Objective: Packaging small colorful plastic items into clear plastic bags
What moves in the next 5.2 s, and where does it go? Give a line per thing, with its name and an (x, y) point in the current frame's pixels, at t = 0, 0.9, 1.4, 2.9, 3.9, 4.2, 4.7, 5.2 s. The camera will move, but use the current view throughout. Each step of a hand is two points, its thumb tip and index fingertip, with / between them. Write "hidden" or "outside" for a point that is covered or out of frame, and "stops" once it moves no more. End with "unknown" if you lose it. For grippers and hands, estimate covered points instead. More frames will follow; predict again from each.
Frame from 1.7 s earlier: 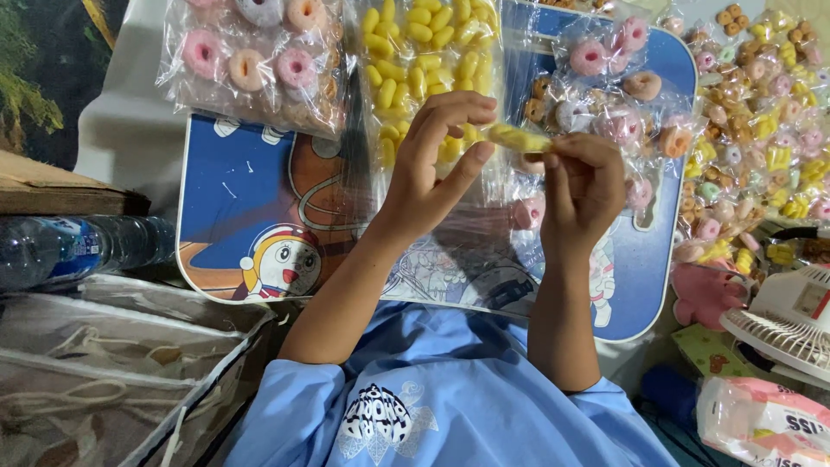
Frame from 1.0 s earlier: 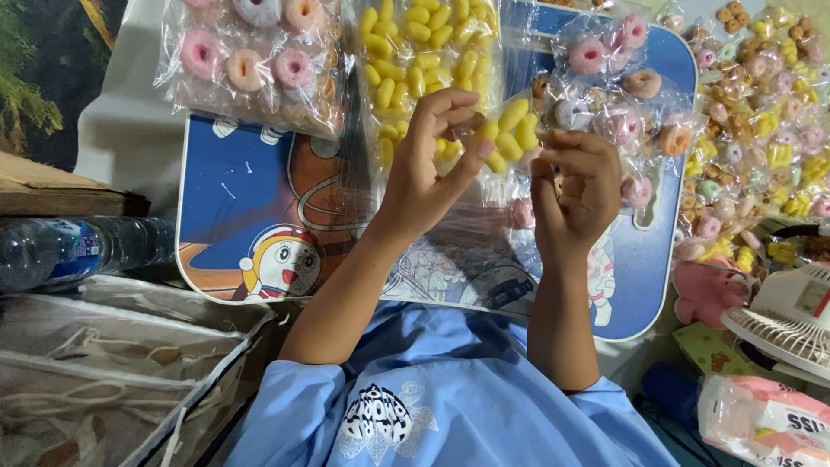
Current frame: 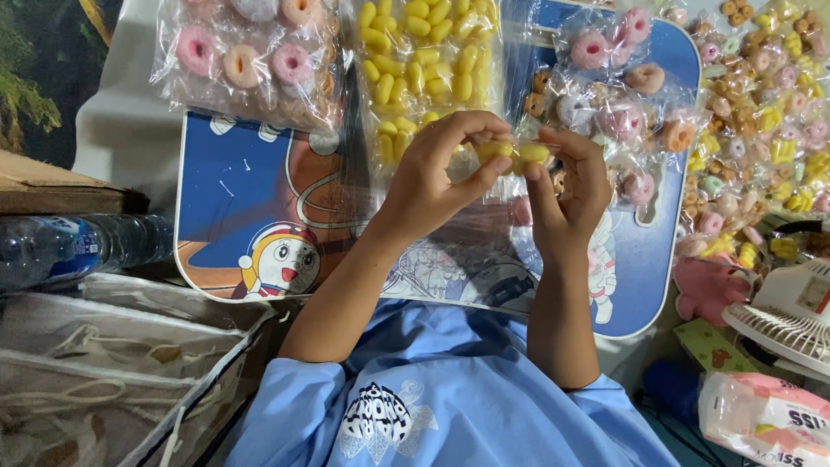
small clear packet of yellow pieces: (514, 154) (506, 150) (512, 142) (584, 122) (512, 148) (523, 150) (509, 166) (528, 166)
left hand: (515, 162)/(510, 126) (489, 134)/(493, 128) (499, 148)/(494, 125) (516, 168)/(502, 99) (518, 153)/(515, 121) (527, 166)/(519, 129) (509, 150)/(503, 143) (526, 188)/(517, 144)
right hand: (532, 164)/(551, 131) (541, 147)/(537, 143) (528, 162)/(560, 118) (588, 137)/(596, 127) (525, 158)/(541, 134) (553, 153)/(559, 148) (535, 152)/(534, 153) (574, 150)/(567, 149)

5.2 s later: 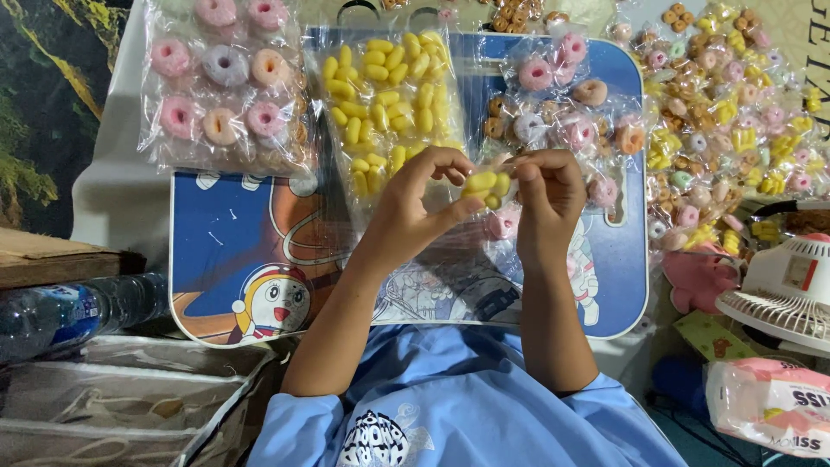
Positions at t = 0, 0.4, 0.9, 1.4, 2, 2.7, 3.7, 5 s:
small clear packet of yellow pieces: (486, 185) (474, 167) (477, 154) (482, 161) (559, 136) (425, 221) (420, 178) (423, 160)
large clear bag of yellow pieces: (390, 117) (390, 117) (390, 117) (390, 117) (390, 117) (377, 120) (377, 128) (380, 136)
left hand: (485, 206)/(471, 167) (467, 183)/(455, 155) (466, 179)/(454, 156) (466, 183)/(457, 163) (408, 228)/(413, 187) (407, 214)/(402, 212) (405, 214)/(400, 208) (407, 216)/(395, 217)
right hand: (526, 166)/(522, 166) (476, 184)/(500, 162) (482, 178)/(501, 151) (478, 182)/(513, 129) (576, 162)/(573, 139) (454, 242)/(442, 220) (448, 214)/(430, 209) (432, 282)/(408, 235)

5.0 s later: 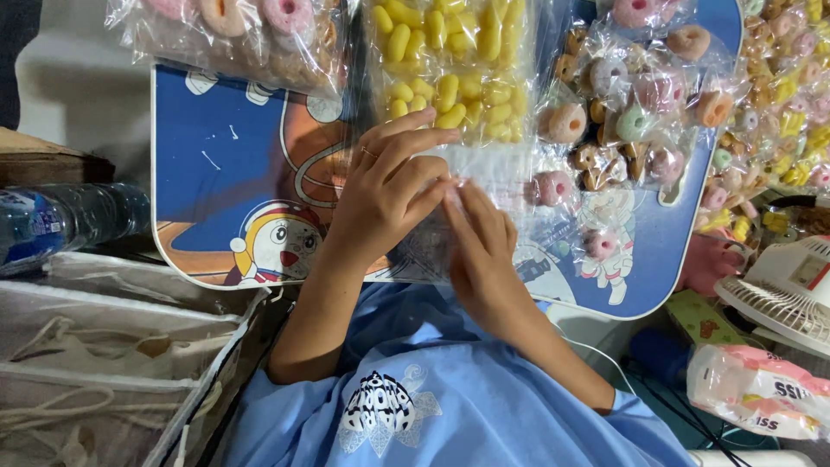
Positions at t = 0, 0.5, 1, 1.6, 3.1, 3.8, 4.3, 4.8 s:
small clear packet of yellow pieces: (499, 114) (499, 114) (505, 103) (508, 99) (508, 97) (506, 93) (509, 90) (517, 85)
left hand: (459, 175)/(447, 174) (463, 178)/(450, 178) (465, 178)/(452, 178) (457, 174)/(447, 181) (459, 180)/(463, 169) (455, 177)/(462, 159) (467, 184)/(466, 156) (520, 149)/(542, 105)
right hand: (466, 249)/(451, 195) (438, 206)/(471, 155) (427, 175)/(461, 106) (416, 191)/(473, 113) (449, 158)/(487, 104) (451, 153)/(483, 102) (446, 145)/(482, 98) (453, 158)/(477, 108)

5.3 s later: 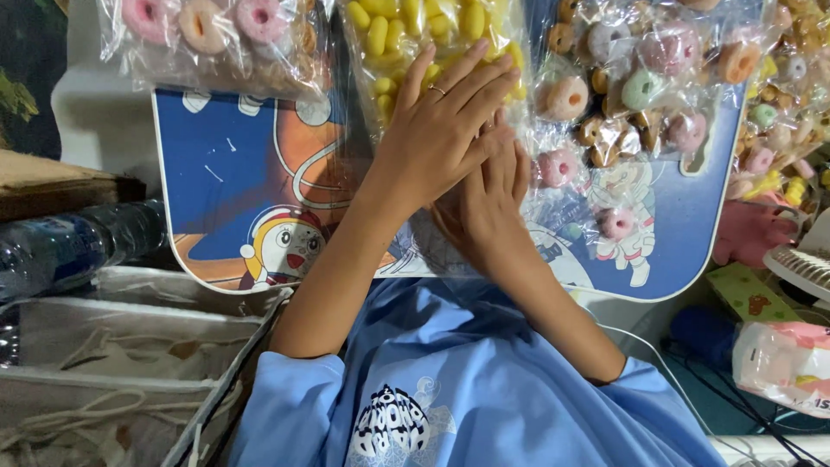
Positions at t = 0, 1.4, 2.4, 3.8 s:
left hand: (500, 125)/(517, 69) (511, 138)/(520, 84) (512, 161)/(520, 84) (510, 151)/(526, 85)
right hand: (434, 192)/(467, 130) (417, 221)/(432, 171) (396, 207)/(403, 194) (542, 156)/(519, 136)

